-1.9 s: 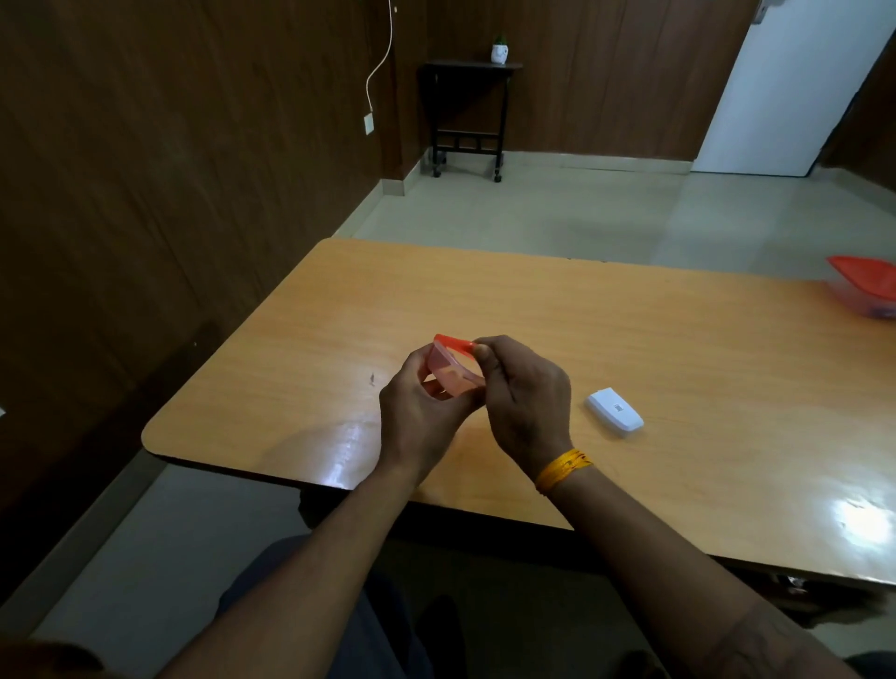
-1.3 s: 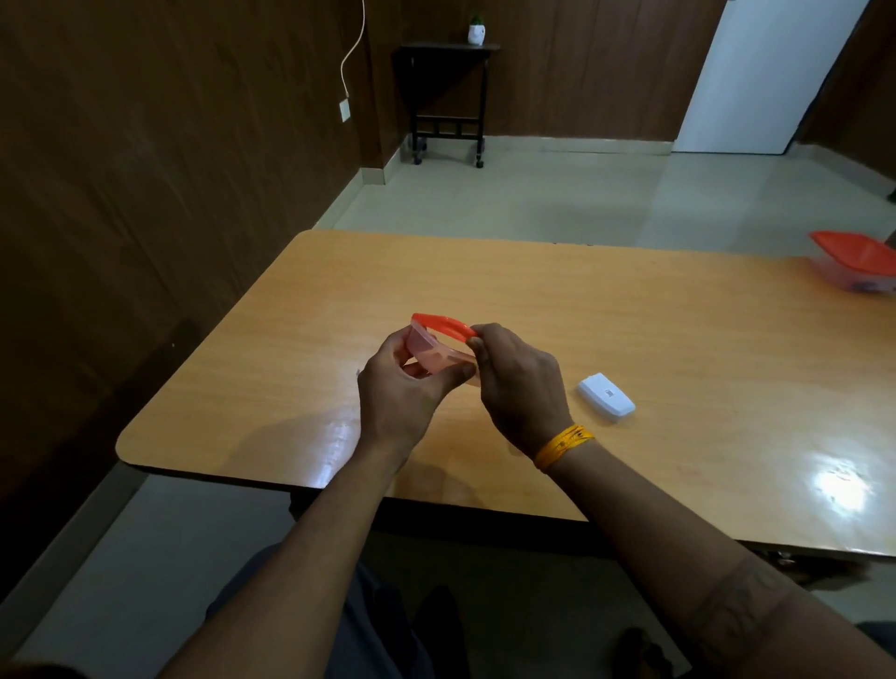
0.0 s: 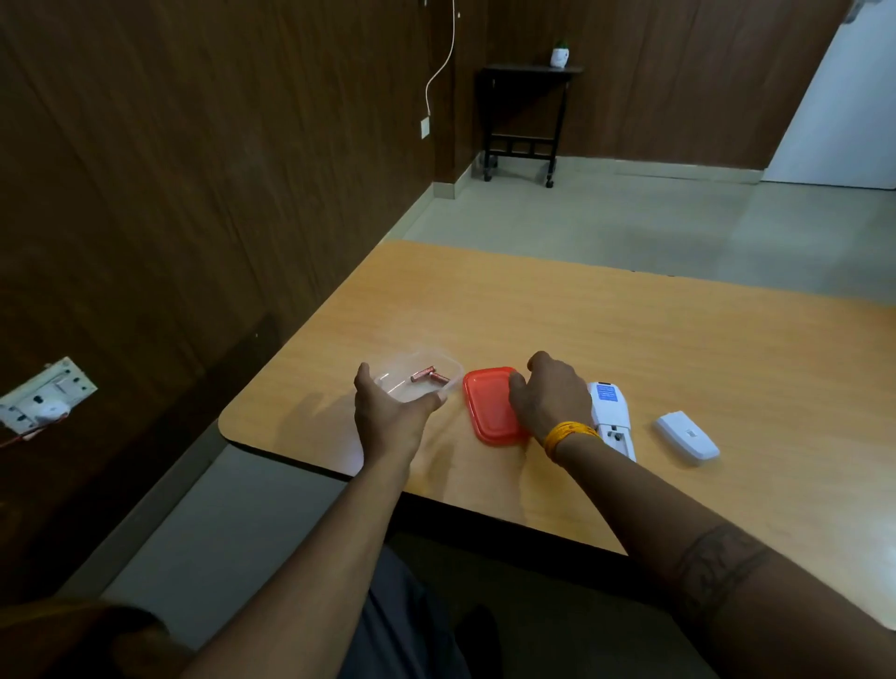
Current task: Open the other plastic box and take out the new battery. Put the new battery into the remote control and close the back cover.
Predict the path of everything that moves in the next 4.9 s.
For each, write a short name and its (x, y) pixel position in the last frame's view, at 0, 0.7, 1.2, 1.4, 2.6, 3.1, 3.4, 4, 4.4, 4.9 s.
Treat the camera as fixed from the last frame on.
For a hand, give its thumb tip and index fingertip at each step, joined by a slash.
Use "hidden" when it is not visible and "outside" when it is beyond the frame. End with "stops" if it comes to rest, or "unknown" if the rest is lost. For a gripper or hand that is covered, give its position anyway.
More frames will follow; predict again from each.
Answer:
small red battery: (421, 374) hidden hidden hidden (611, 453) (601, 453) (600, 448) (614, 445) stops
small red battery: (438, 377) hidden hidden hidden (636, 445) (615, 447) (621, 446) (634, 445) (643, 444) (622, 447)
left hand: (442, 391)/(364, 362) (419, 371)/(418, 371) (416, 376)/(416, 372) (419, 376)/(413, 373) (625, 456)/(614, 400) (619, 457)/(602, 412) (609, 452)/(601, 414) (622, 452)/(606, 419) (640, 469)/(606, 418) (627, 460)/(605, 411)
right hand: (518, 368)/(534, 371) (440, 370)/(439, 373) (442, 373)/(439, 370) (435, 373)/(434, 366) (642, 437)/(646, 431) (612, 433)/(617, 430) (610, 434)/(609, 437) (633, 441)/(629, 435) (650, 438)/(650, 424) (634, 449)/(633, 452)

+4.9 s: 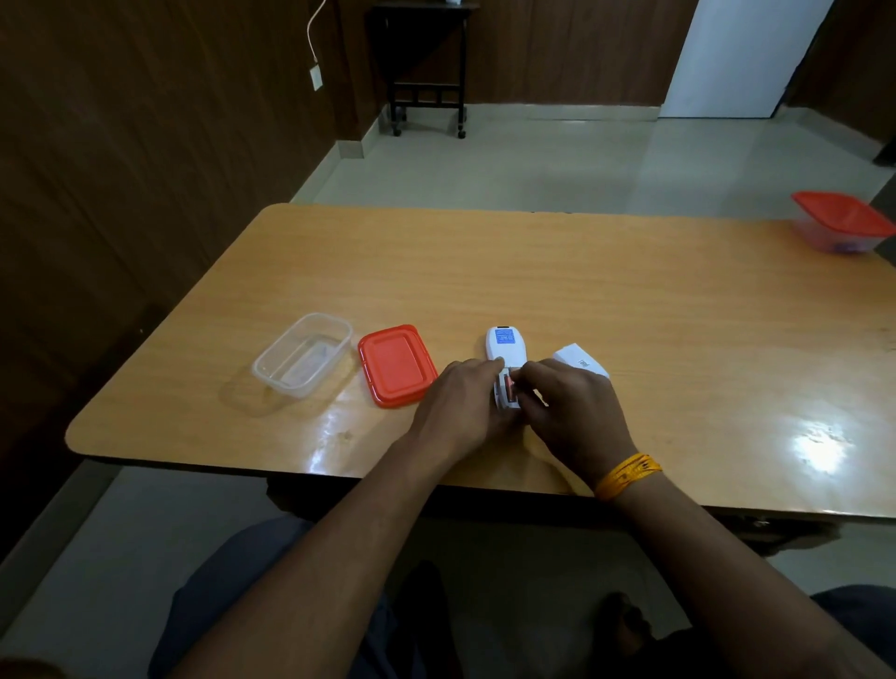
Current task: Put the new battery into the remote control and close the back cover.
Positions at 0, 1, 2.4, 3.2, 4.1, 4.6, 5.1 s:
white remote control: (507, 367) (509, 369) (508, 343) (501, 342) (528, 353) (547, 372) (543, 378)
white battery cover: (582, 363) (582, 363) (579, 354) (518, 375) (536, 385) (549, 398) (547, 399)
left hand: (522, 399)/(502, 355) (529, 408)/(497, 358) (536, 349)/(517, 352) (478, 314)/(524, 335) (505, 323)/(541, 345) (538, 383)/(533, 367) (510, 353)/(506, 346)
right hand: (526, 387)/(526, 391) (511, 388)/(527, 396) (576, 359)/(591, 369) (505, 385)/(522, 377) (544, 356)/(534, 381) (560, 371)/(556, 385) (574, 358)/(564, 354)

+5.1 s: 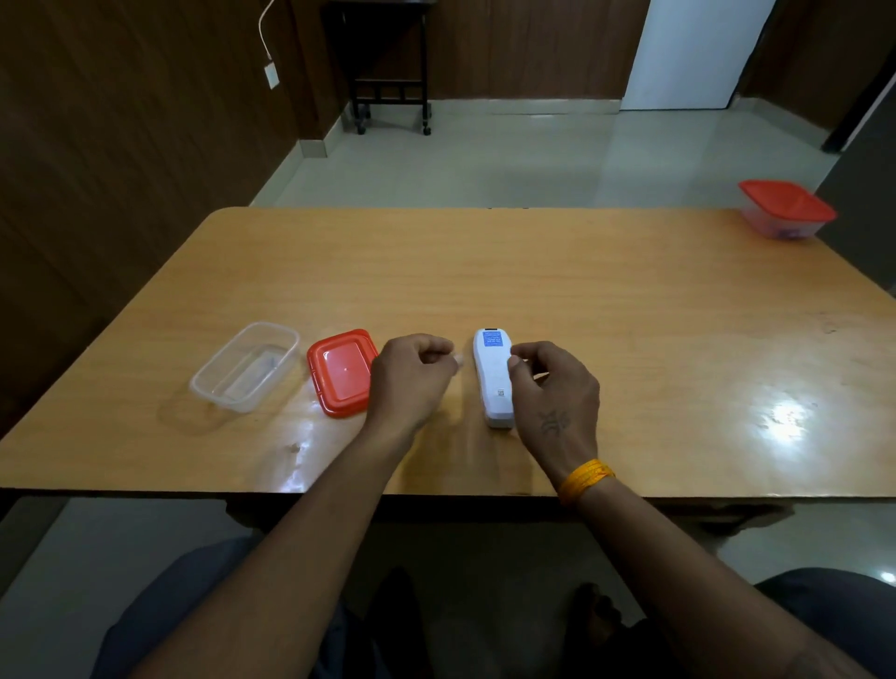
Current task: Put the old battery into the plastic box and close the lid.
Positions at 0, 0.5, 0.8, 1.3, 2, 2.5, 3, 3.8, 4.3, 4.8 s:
small clear plastic box: (245, 367) (245, 367) (245, 367) (245, 367) (245, 367) (245, 367) (241, 396) (263, 412) (251, 441) (191, 419)
red plastic lid: (344, 371) (338, 371) (340, 370) (311, 344) (253, 355) (241, 362) (241, 377) (261, 403) (250, 433) (190, 406)
left hand: (459, 355)/(455, 347) (342, 348)/(331, 351) (325, 340)/(340, 367) (287, 328)/(307, 341) (218, 342)/(217, 335) (201, 347)/(204, 335) (203, 362)/(202, 361) (196, 358)/(241, 406) (193, 353)/(228, 412) (123, 392)/(123, 412)
right hand: (522, 356)/(513, 353) (375, 364)/(390, 350) (369, 365)/(373, 370) (326, 337)/(325, 334) (263, 345)/(283, 351) (250, 354)/(282, 351) (244, 370)/(272, 385) (270, 337)/(265, 404) (240, 354)/(256, 425) (178, 363)/(210, 388)

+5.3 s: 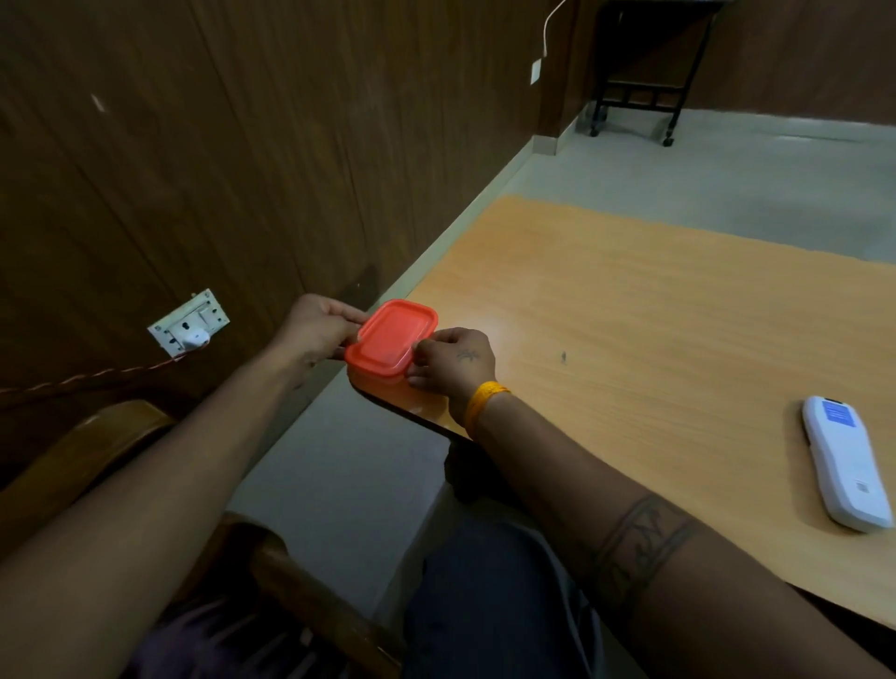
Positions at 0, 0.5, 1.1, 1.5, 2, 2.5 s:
white remote control: (846, 462) (846, 462) (846, 462) (846, 439) (866, 414) (801, 357)
left hand: (356, 336)/(369, 324) (353, 320)/(337, 290) (620, 353)/(627, 348) (796, 405)/(798, 408) (831, 412)/(844, 416) (777, 365)/(790, 354)
right hand: (422, 355)/(420, 352) (446, 344)/(439, 360) (693, 363)/(682, 383) (835, 442)/(870, 436) outside/(871, 422) (837, 360)/(828, 359)

